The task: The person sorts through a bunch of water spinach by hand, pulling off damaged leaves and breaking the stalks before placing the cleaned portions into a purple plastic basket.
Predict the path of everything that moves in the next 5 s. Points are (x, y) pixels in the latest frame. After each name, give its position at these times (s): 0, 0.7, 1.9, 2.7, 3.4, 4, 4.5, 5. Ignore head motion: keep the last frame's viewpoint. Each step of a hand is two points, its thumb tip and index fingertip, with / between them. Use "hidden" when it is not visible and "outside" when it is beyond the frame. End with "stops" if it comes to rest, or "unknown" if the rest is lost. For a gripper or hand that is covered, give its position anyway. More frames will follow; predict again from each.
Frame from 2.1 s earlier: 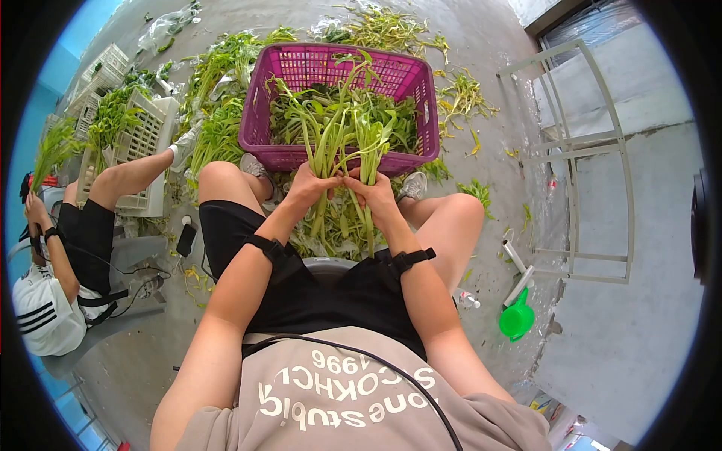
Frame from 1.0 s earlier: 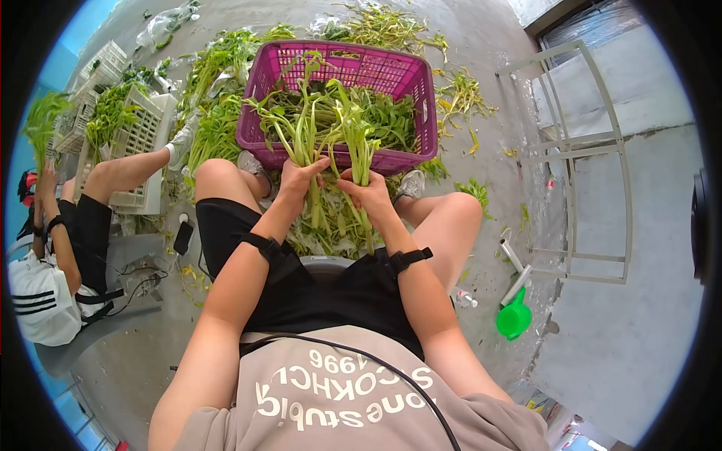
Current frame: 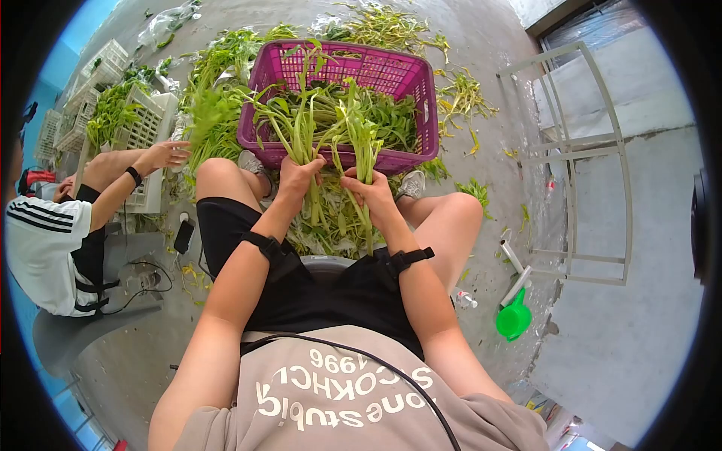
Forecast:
large bunch of water spinach: (300, 138) (309, 140) (310, 139) (303, 138) (308, 138) (312, 139) (313, 141) (317, 143)
small bunch of water spinach: (364, 156) (371, 155) (368, 154) (363, 156) (392, 165) (364, 167) (366, 160) (365, 161)
left hand: (324, 159)/(320, 157) (330, 159)/(328, 162) (326, 161)/(325, 154) (327, 155)/(324, 151) (332, 160)/(327, 155) (335, 162)/(330, 156) (336, 163)/(331, 157) (340, 170)/(335, 164)
right hand: (342, 179)/(345, 176) (350, 173)/(351, 170) (361, 164)/(350, 164) (348, 171)/(341, 168) (384, 157)/(373, 159) (341, 180)/(339, 179) stops

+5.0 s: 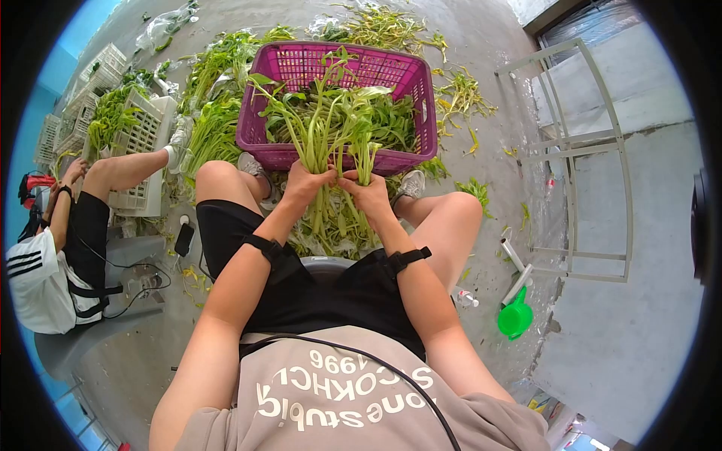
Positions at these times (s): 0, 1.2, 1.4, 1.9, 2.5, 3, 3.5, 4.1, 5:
large bunch of water spinach: (315, 144) (305, 144) (295, 148) (275, 136) (266, 136) (272, 136) (272, 135) (296, 138) (278, 132)
left hand: (337, 171)/(332, 165) (327, 169)/(326, 166) (316, 168)/(313, 167) (295, 144)/(292, 142) (283, 139)/(279, 138) (290, 139)/(289, 139) (291, 139)/(285, 136) (317, 153)/(313, 152) (310, 143)/(302, 139)
right hand: (339, 178)/(341, 176) (350, 171)/(346, 171) (352, 170)/(351, 168) (363, 166)/(355, 168) (357, 170)/(344, 172) (353, 173)/(344, 172) (356, 171)/(345, 173) (356, 170)/(346, 172) (342, 182)/(338, 186)

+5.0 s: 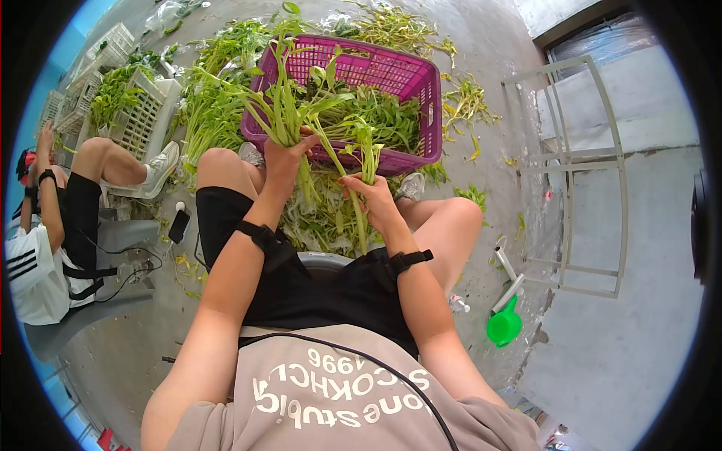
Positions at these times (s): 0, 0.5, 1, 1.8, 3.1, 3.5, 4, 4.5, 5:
large bunch of water spinach: (287, 122) (286, 123) (284, 124) (302, 133) (318, 136) (324, 138) (312, 136) stops
small bunch of water spinach: (367, 165) (366, 163) (360, 165) (386, 162) (369, 157) (361, 166) (364, 167) stops
left hand: (318, 136)/(310, 131) (316, 141)/(309, 137) (314, 140)/(305, 134) (323, 148)/(319, 143) (335, 160)/(332, 159) (344, 167)/(341, 160) (334, 154)/(330, 149) (336, 160)/(331, 155) (331, 159)/(328, 157)
right hand: (347, 178)/(342, 181) (344, 177)/(343, 180) (340, 183)/(340, 186) (368, 165)/(363, 168) (363, 164)/(351, 173) (348, 173)/(340, 178) (351, 171)/(342, 171) stops

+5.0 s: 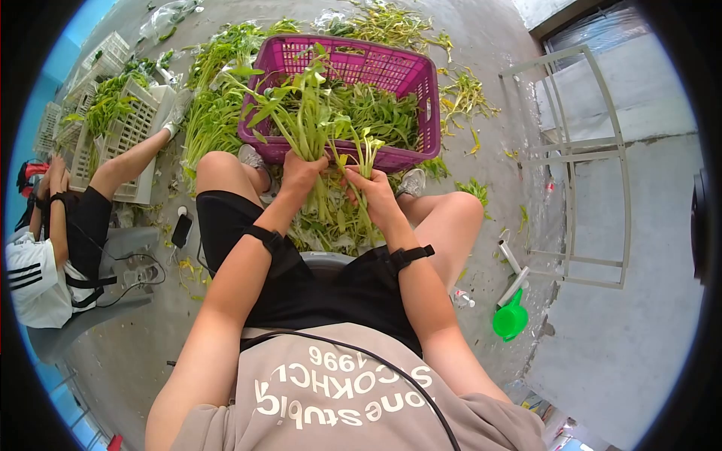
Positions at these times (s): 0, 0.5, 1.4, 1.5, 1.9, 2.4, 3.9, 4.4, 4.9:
large bunch of water spinach: (310, 133) (280, 125) (289, 122) (290, 122) (288, 121) (299, 133) (319, 141) (329, 146) (329, 147)
left hand: (329, 157)/(326, 155) (302, 135)/(298, 130) (313, 143)/(309, 140) (314, 143)/(310, 141) (311, 142)/(307, 139) (321, 146)/(316, 147) (340, 161)/(336, 156) (347, 173)/(348, 162) (347, 175)/(347, 166)
right hand: (349, 172)/(342, 170) (356, 169)/(349, 165) (352, 171)/(346, 169) (352, 171)/(347, 169) (352, 172)/(346, 169) (362, 164)/(356, 161) (361, 162)/(344, 165) (356, 166)/(346, 162) (354, 167)/(345, 168)

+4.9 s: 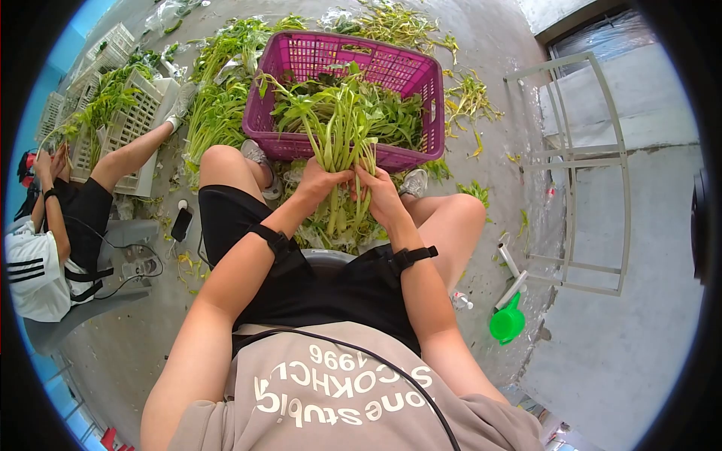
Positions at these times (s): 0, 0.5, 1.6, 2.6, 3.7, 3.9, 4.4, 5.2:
large bunch of water spinach: (335, 144) (329, 144) (334, 145) (314, 138) (322, 135) (326, 135) (324, 135) (335, 143)
small bunch of water spinach: (368, 166) (370, 165) (371, 165) (388, 162) (365, 159) (364, 159) (363, 155) (376, 164)
left hand: (352, 173)/(353, 164) (344, 169)/(344, 161) (350, 172)/(350, 165) (334, 157)/(329, 160) (339, 158)/(337, 151) (339, 158)/(337, 150) (339, 157)/(336, 150) (349, 169)/(345, 160)
right hand: (359, 165)/(351, 165) (361, 165)/(352, 159) (353, 171)/(348, 163) (376, 158)/(371, 154) (355, 167)/(349, 154) (353, 170)/(347, 154) (356, 168)/(354, 149) (373, 158)/(373, 151)

